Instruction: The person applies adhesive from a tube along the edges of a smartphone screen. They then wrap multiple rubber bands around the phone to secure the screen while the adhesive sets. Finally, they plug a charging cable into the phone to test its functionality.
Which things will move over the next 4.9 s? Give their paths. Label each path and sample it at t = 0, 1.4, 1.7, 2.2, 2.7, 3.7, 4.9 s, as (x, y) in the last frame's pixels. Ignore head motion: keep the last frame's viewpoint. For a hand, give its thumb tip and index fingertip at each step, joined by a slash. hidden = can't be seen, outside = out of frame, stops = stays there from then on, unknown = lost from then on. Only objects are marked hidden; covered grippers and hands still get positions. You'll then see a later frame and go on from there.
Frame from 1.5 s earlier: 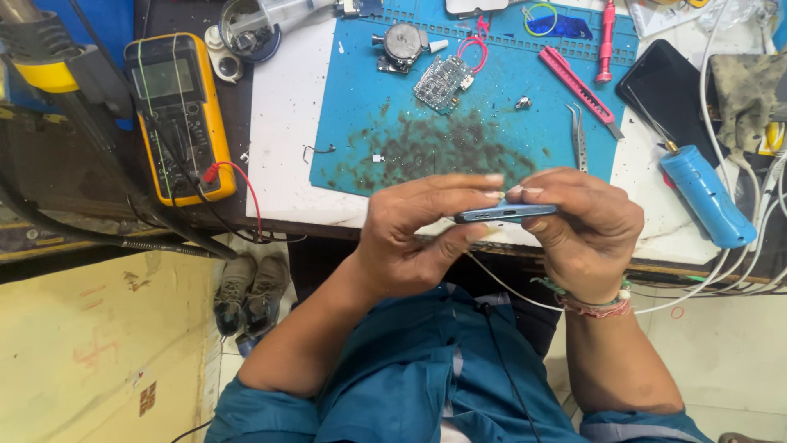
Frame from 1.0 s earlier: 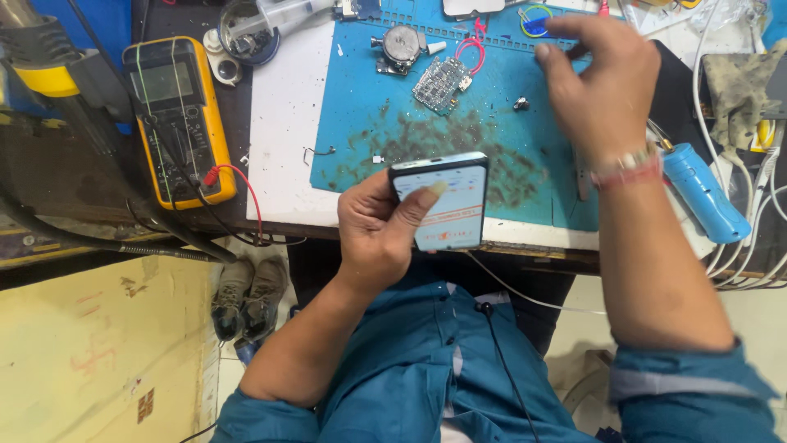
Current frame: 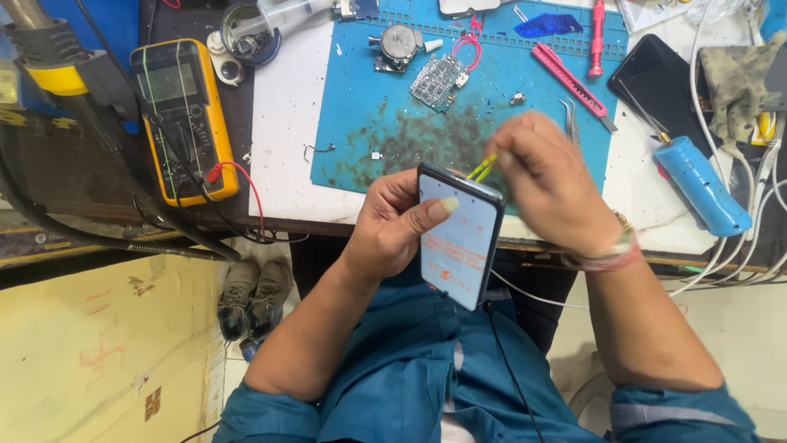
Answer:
smartphone with lit screen: (459, 237) (464, 232) (450, 235) (439, 212) (452, 267) (491, 243) (495, 258)
yellow-green rubber band: (482, 167) (553, 182) (528, 178) (523, 169) (491, 258) (466, 281) (473, 298)
left hand: (444, 206)/(458, 188) (480, 223)/(486, 212) (476, 221)/(483, 214) (437, 163)/(453, 156) (468, 259)/(453, 247) (478, 232)/(493, 203) (485, 243)/(496, 222)
right hand: (504, 167)/(492, 168) (533, 224)/(501, 136) (565, 120)/(484, 101) (638, 196)/(616, 223) (501, 237)/(487, 222) (511, 231)/(515, 204) (527, 237)/(520, 222)

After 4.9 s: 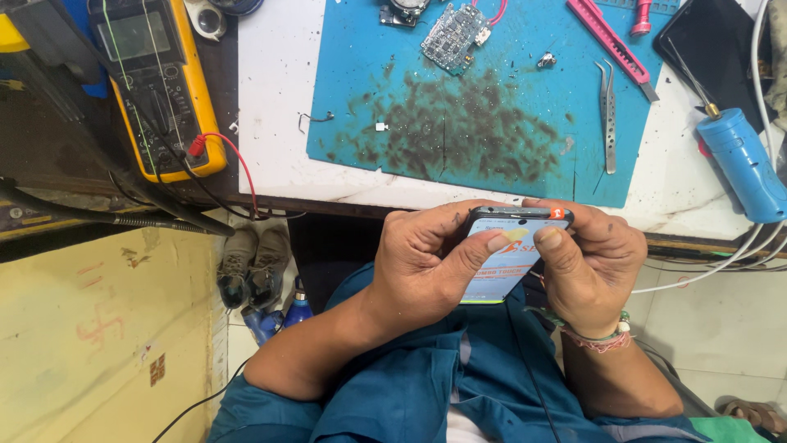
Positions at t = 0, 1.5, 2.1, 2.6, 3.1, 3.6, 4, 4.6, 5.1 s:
yellow-green rubber band: (482, 302) (488, 289) (484, 293) (483, 310) (482, 315) (479, 316) (479, 319) (478, 315) (474, 314)
left hand: (499, 239)/(512, 214) (502, 247)/(516, 214) (498, 245)/(512, 212) (496, 241)/(500, 190) (496, 238)/(505, 192) (494, 236)/(500, 186) (492, 235)/(499, 181) (488, 229)/(499, 178) (480, 225)/(490, 176)
right hand: (545, 230)/(537, 212) (535, 222)/(540, 215) (531, 216)/(535, 213) (547, 223)/(551, 206) (550, 224)/(554, 211) (548, 223)/(553, 206) (546, 219)/(552, 202) (539, 219)/(547, 204) (562, 227)/(551, 193)

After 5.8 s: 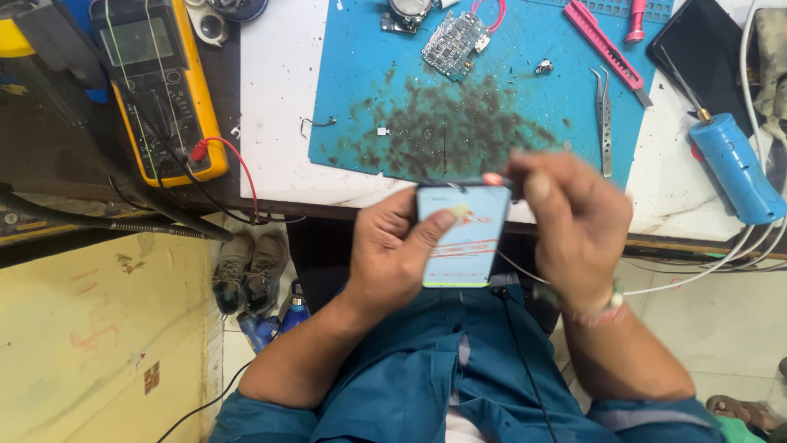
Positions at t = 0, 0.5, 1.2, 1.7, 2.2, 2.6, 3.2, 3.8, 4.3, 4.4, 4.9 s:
smartphone with lit screen: (464, 234) (418, 226) (500, 232) (495, 260) (473, 264) (449, 219) (480, 283) (491, 254) (479, 177) (471, 163) (489, 157)
yellow-green rubber band: (455, 284) (412, 300) (484, 299) (497, 329) (480, 324) (466, 319) (434, 331) (474, 322) (559, 228) (554, 186) (592, 151)
pink rubber band: (482, 14) (478, 18) (504, 152) (578, 199) (494, 251) (591, 188) (540, 272) (569, 242) (417, 142) (411, 148) (431, 147)
pink rubber band: (491, 14) (491, 14) (491, 14) (491, 14) (491, 14) (491, 14) (491, 14) (491, 14) (491, 14) (552, 60) (520, 192)
left hand: (451, 215)/(466, 200) (406, 189)/(419, 176) (483, 198)/(501, 167) (476, 211)/(499, 204) (459, 259)/(467, 242) (429, 171)/(447, 157) (480, 268)/(487, 240) (497, 232)/(499, 225) (423, 151)/(434, 114) (425, 162)/(420, 119) (424, 238)/(446, 211)
right hand: (532, 180)/(522, 164) (492, 28)/(489, 26) (533, 168)/(523, 144) (587, 198)/(609, 120) (513, 284)/(499, 238) outside/(715, 172) (530, 245)/(493, 199) (544, 257)/(526, 157) (536, 53)/(556, 22) (542, 42)/(560, 11) (515, 179)/(512, 169)

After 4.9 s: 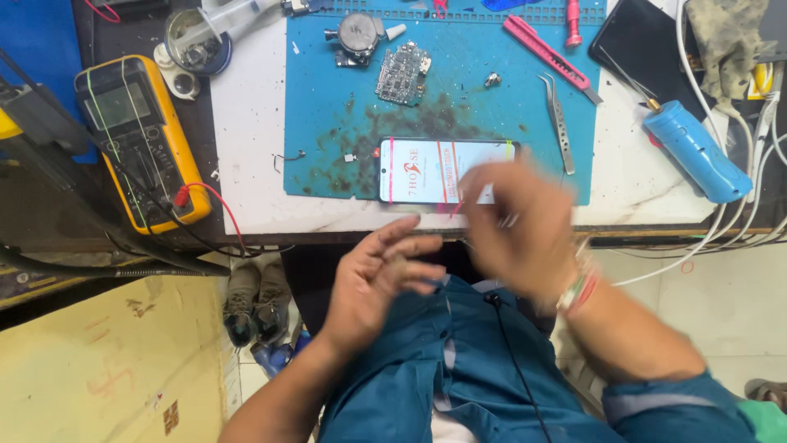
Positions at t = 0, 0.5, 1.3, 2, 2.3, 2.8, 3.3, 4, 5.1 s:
smartphone with lit screen: (446, 171) (446, 171) (492, 225) (505, 291) (476, 203) (469, 152) (470, 243) (447, 152) (450, 146)
yellow-green rubber band: (509, 151) (509, 151) (552, 244) (553, 328) (540, 222) (478, 95) (521, 243) (382, 163) (394, 169)
pink rubber band: (391, 170) (391, 170) hidden hidden hidden (467, 247) (485, 200) (508, 142) (504, 123)
pink rubber band: (453, 207) (562, 299) (522, 248) (534, 203) (500, 216) (494, 157) (480, 238) (419, 155) (427, 157)
blue cylindrical glue remover tool: (696, 151) (696, 151) (696, 151) (696, 151) (696, 151) (696, 151) (696, 151) (706, 145) (733, 128)
left hand: (400, 255)/(423, 226) (502, 289)/(504, 280) (457, 244)/(491, 179) (468, 287)/(520, 237) (468, 242)/(470, 161) (498, 199)/(479, 121) (445, 264)/(473, 205) (445, 210)/(445, 176) (494, 275)/(496, 242)
right hand: (476, 189)/(468, 181) (516, 301)/(540, 236) (495, 287)/(483, 220) (532, 178)/(515, 132) (492, 244)/(518, 150) (549, 188)/(582, 136) (473, 244)/(470, 190) (654, 165)/(672, 160) (524, 254)/(525, 240)

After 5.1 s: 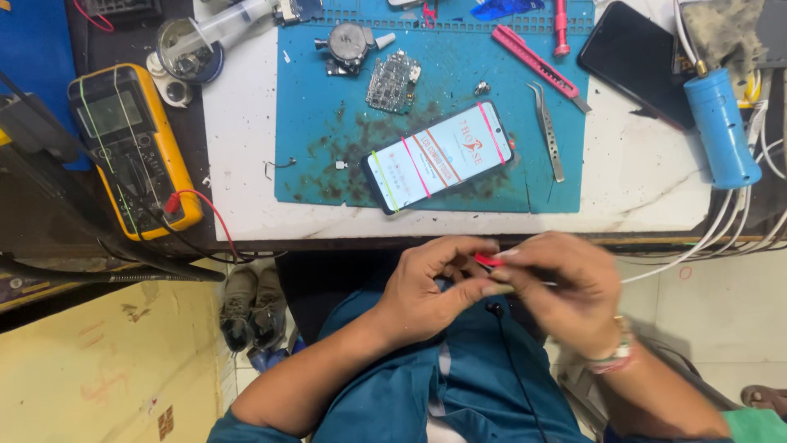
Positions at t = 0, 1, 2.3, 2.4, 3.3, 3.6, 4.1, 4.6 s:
smartphone with lit screen: (439, 156) (470, 187) (465, 206) (460, 179) (467, 189) (452, 247) (457, 223) (460, 228)
yellow-green rubber band: (385, 180) hidden (399, 249) hidden hidden hidden (412, 300) (420, 309)
pink rubber band: (492, 133) (522, 181) (508, 185) (510, 142) (523, 179) (495, 260) (486, 163) (488, 171)
pink rubber band: (416, 167) hidden (425, 239) (422, 211) hidden hidden (426, 243) (426, 252)
pink rubber band: (488, 261) (536, 192) (456, 190) (552, 212) (473, 187) (462, 233) (460, 208) (462, 218)
left hand: (486, 285)/(488, 252) (443, 213)/(468, 162) (470, 260)/(458, 171) (475, 237)/(444, 142) (438, 234)/(451, 147) (422, 247)/(460, 198) (456, 260)/(466, 203) (460, 272)/(471, 212)
right hand: (515, 263)/(516, 250) (492, 223)/(557, 129) (515, 150)/(519, 86) (507, 217)/(572, 119) (493, 200)/(528, 122) (478, 217)/(467, 203) (490, 234)/(510, 216) (476, 240)/(492, 232)

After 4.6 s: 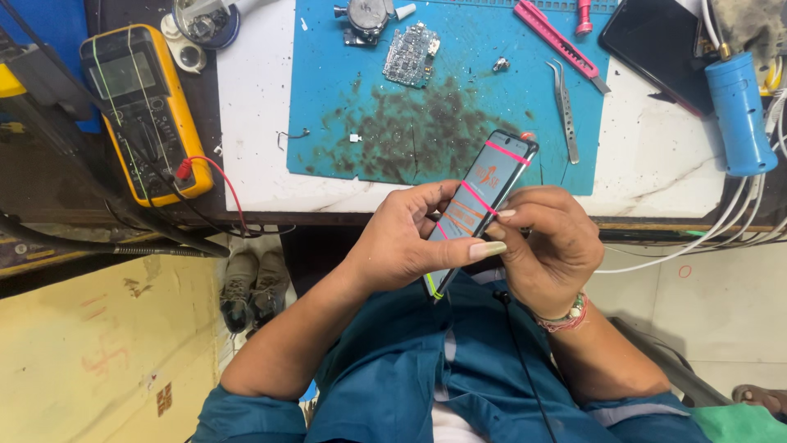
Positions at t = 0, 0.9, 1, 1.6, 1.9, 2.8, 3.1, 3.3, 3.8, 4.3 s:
smartphone with lit screen: (477, 209) (477, 251) (475, 250) (471, 160) (466, 156) (466, 156) (480, 161) (479, 163) (503, 191) (502, 203)
yellow-green rubber band: (433, 288) hidden hidden (486, 220) (470, 217) (470, 217) (483, 216) (483, 219) (488, 251) (493, 256)
pink rubber band: (508, 153) (521, 269) (518, 271) (467, 102) (466, 98) (466, 98) (496, 95) (500, 106) (511, 136) (524, 169)
pink rubber band: (441, 231) hidden hidden (475, 187) (464, 185) (464, 185) (481, 181) (482, 183) (493, 209) (505, 240)
pink rubber band: (478, 199) (481, 247) (477, 249) (470, 143) (471, 141) (471, 141) (492, 139) (494, 142) (508, 175) (525, 213)
pink rubber band: hidden hidden hidden (446, 2) (452, 164) (602, 250) (618, 245) (603, 240) (585, 200) hidden
left hand: (476, 251)/(487, 195) (441, 264)/(482, 210) (437, 267)/(476, 211) (465, 211)/(444, 154) (435, 221)/(422, 165) (497, 236)/(481, 121) (478, 242)/(483, 81) (477, 242)/(491, 77) (499, 255)/(532, 136) (502, 248)/(533, 175)
right hand: (492, 222)/(509, 213) (521, 231)/(506, 221) (519, 231)/(503, 221) (455, 4)/outside (470, 163)/(467, 157) (557, 261)/(612, 176) (570, 245)/(610, 190) (554, 237)/(595, 184) (505, 207)/(578, 98) (502, 206)/(513, 148)

